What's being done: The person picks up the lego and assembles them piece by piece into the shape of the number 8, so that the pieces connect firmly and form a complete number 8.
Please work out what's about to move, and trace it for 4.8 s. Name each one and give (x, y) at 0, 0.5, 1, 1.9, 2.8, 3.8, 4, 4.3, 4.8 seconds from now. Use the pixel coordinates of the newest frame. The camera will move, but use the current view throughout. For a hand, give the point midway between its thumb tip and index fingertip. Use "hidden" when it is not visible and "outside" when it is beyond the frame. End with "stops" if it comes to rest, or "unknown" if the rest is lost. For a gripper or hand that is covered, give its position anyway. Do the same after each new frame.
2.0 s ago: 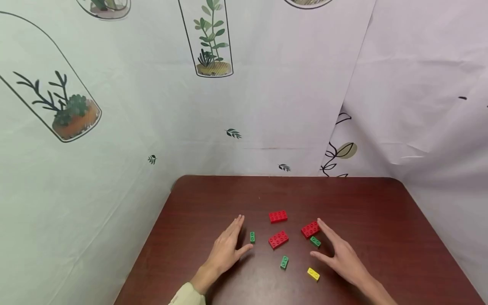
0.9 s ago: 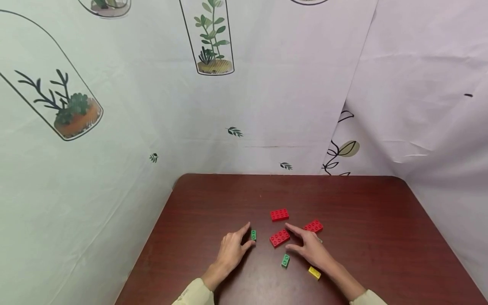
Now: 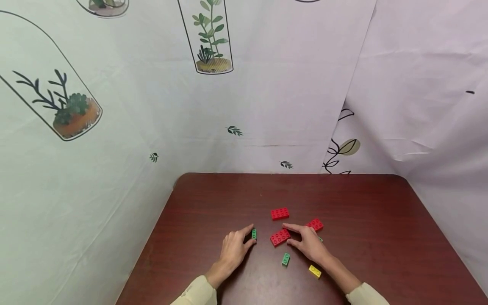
small green lego brick: (254, 235) (255, 234) (256, 234) (266, 232) (272, 234) stops
left hand: (251, 236) (252, 235) (253, 236) (264, 234) (271, 237) stops

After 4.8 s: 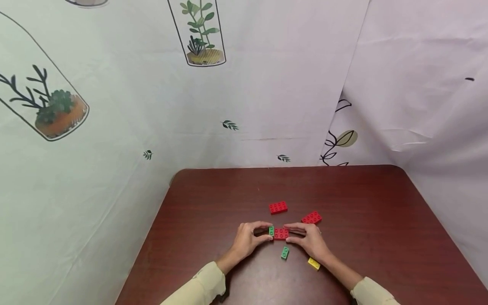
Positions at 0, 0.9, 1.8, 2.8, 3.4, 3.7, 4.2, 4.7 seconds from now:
small yellow lego brick: (314, 263) (314, 263) (314, 263) (313, 263) (312, 263) (311, 264) (306, 249) (294, 231)
right hand: (282, 236) (283, 234) (304, 241) (308, 265) (307, 266) (308, 266) (304, 251) (293, 233)

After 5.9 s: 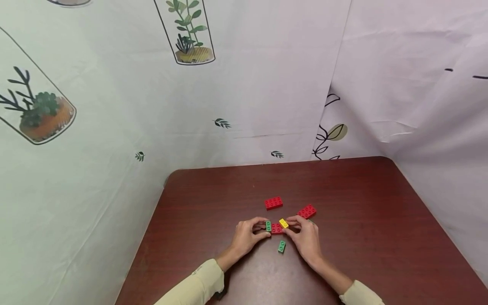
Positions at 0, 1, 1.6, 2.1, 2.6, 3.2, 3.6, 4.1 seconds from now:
left hand: (268, 231) (268, 231) (267, 231) (267, 231) (267, 231) (268, 231) (266, 227) (262, 201)

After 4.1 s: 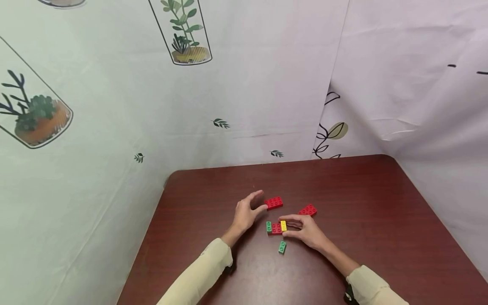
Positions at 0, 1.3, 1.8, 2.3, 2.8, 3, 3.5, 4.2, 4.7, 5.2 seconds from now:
large red lego brick: (274, 202) (271, 203) (271, 207) (274, 218) (276, 222) stops
left hand: (262, 201) (266, 204) (265, 211) (268, 221) (269, 224) stops

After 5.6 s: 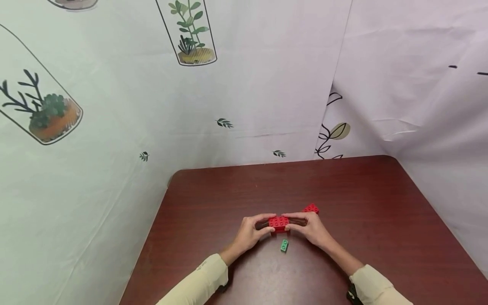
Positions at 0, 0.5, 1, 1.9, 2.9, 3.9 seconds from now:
left hand: (273, 225) (273, 225) (273, 226) (273, 226) (270, 224) (282, 247)

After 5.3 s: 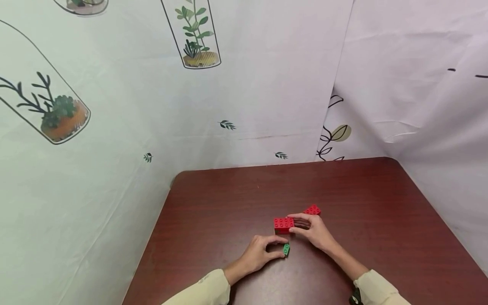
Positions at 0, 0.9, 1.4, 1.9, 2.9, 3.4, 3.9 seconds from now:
small green lego brick: (286, 250) (267, 224) (274, 218) stops
left hand: (285, 252) (264, 226) (271, 220) (274, 222) stops

